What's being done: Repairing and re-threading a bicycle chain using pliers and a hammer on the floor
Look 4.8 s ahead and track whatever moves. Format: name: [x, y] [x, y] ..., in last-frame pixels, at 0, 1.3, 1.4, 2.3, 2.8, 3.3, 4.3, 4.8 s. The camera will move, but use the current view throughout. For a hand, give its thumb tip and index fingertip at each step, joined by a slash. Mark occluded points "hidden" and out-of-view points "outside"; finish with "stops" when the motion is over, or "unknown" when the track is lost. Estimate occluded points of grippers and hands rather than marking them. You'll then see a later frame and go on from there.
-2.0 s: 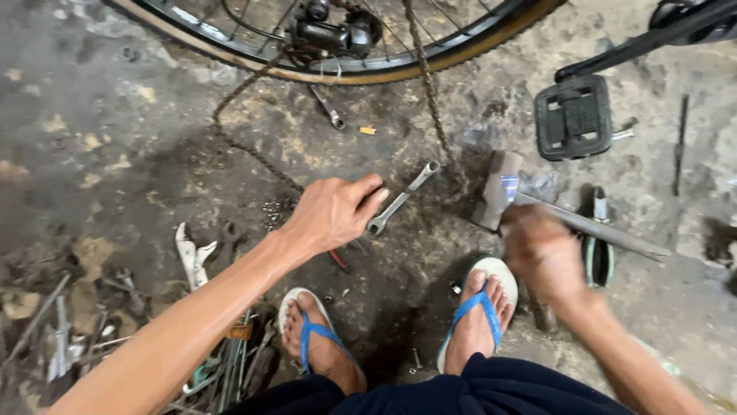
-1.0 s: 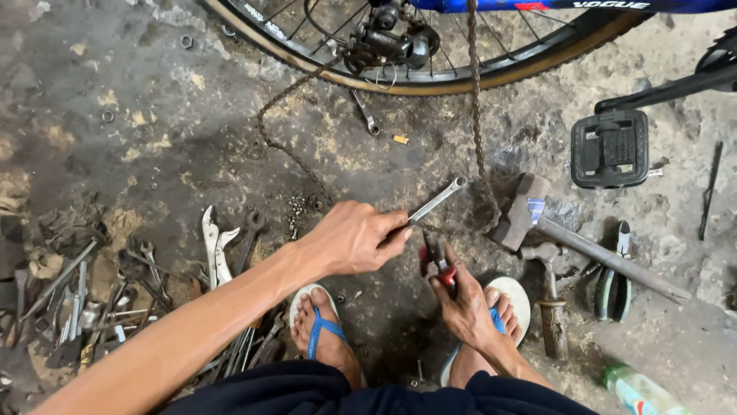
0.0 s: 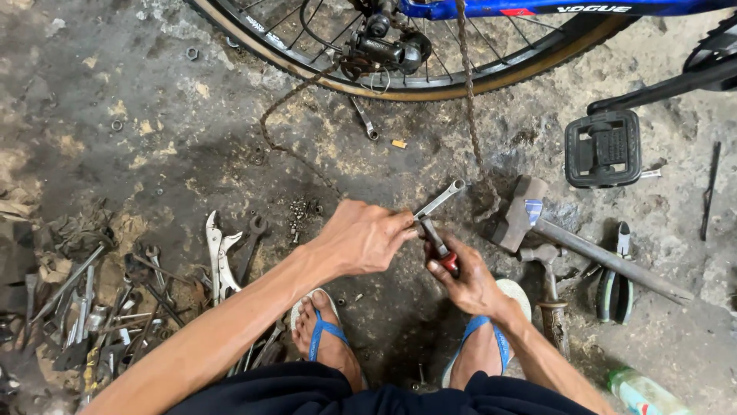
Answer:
rusty bicycle chain: [346, 198] [351, 204] [355, 203] [427, 179] [587, 135] [608, 82] outside outside
red-handled pliers: [441, 250] [439, 233] [441, 230] [426, 288] stops
left hand: [405, 234]/[407, 230] [407, 206]/[404, 202] [409, 204]/[406, 199] [416, 209]/[424, 204] [375, 142]/[381, 135] [350, 95]/[338, 82] [458, 87]/[449, 117] [463, 84]/[448, 126]
right hand: [421, 268]/[423, 238] [426, 255]/[443, 246] [427, 251]/[444, 243] [427, 194]/[438, 187] [653, 201]/[661, 188] [728, 128]/[735, 116] outside outside

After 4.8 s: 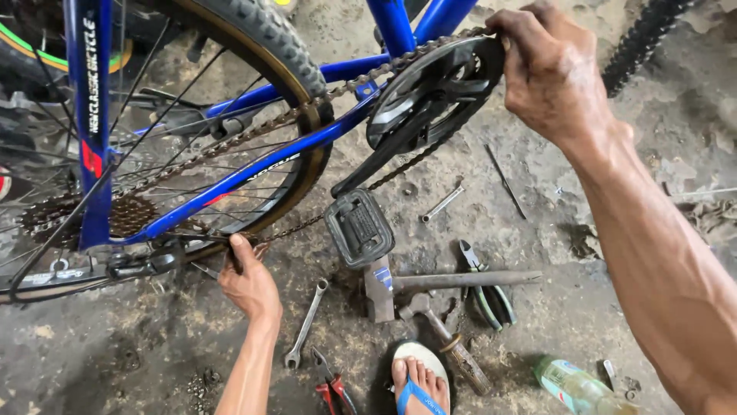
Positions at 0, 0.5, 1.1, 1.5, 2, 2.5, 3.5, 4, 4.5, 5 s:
rusty bicycle chain: [340, 90] [332, 98] [335, 100] [341, 97] [344, 96] [345, 90] [337, 109] [304, 128] [322, 106] [318, 103]
left hand: [236, 237]/[262, 259] [234, 242]/[255, 242] [238, 242]/[263, 242] [241, 238]/[261, 240] [247, 245]/[261, 249] [251, 239]/[262, 243] [244, 233]/[251, 241] [225, 225]/[243, 229] [228, 246]/[238, 249] [226, 245]/[235, 253]
right hand: [507, 35]/[489, 17] [496, 90]/[493, 46] [471, 125]/[475, 97] [461, 138]/[467, 114] [504, 105]/[483, 82] [510, 45]/[497, 50] [497, 44]/[494, 40] [480, 47]/[469, 49] [467, 56]/[456, 48] [458, 107]/[448, 91]

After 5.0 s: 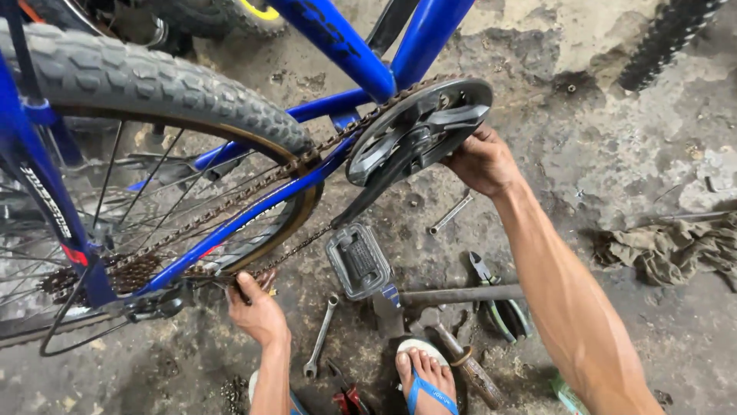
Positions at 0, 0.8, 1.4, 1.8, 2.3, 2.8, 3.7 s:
rusty bicycle chain: [322, 146] [324, 157] [312, 146] [336, 140] stops
dirty olive-grey rag: [670, 251] [670, 251] [670, 251] [670, 251] [685, 242] [496, 238] hidden
left hand: [241, 276]/[250, 278] [246, 274]/[241, 276] [247, 272]/[241, 280] [248, 275]/[227, 274] [434, 310]/[439, 303] [496, 264]/[520, 255] [365, 328]/[372, 316]
right hand: [463, 140]/[454, 123] [485, 101]/[478, 100] [465, 105]/[463, 97] [535, 109]/[516, 115] [722, 243]/[710, 218] [487, 278]/[487, 235] [448, 259]/[434, 239]

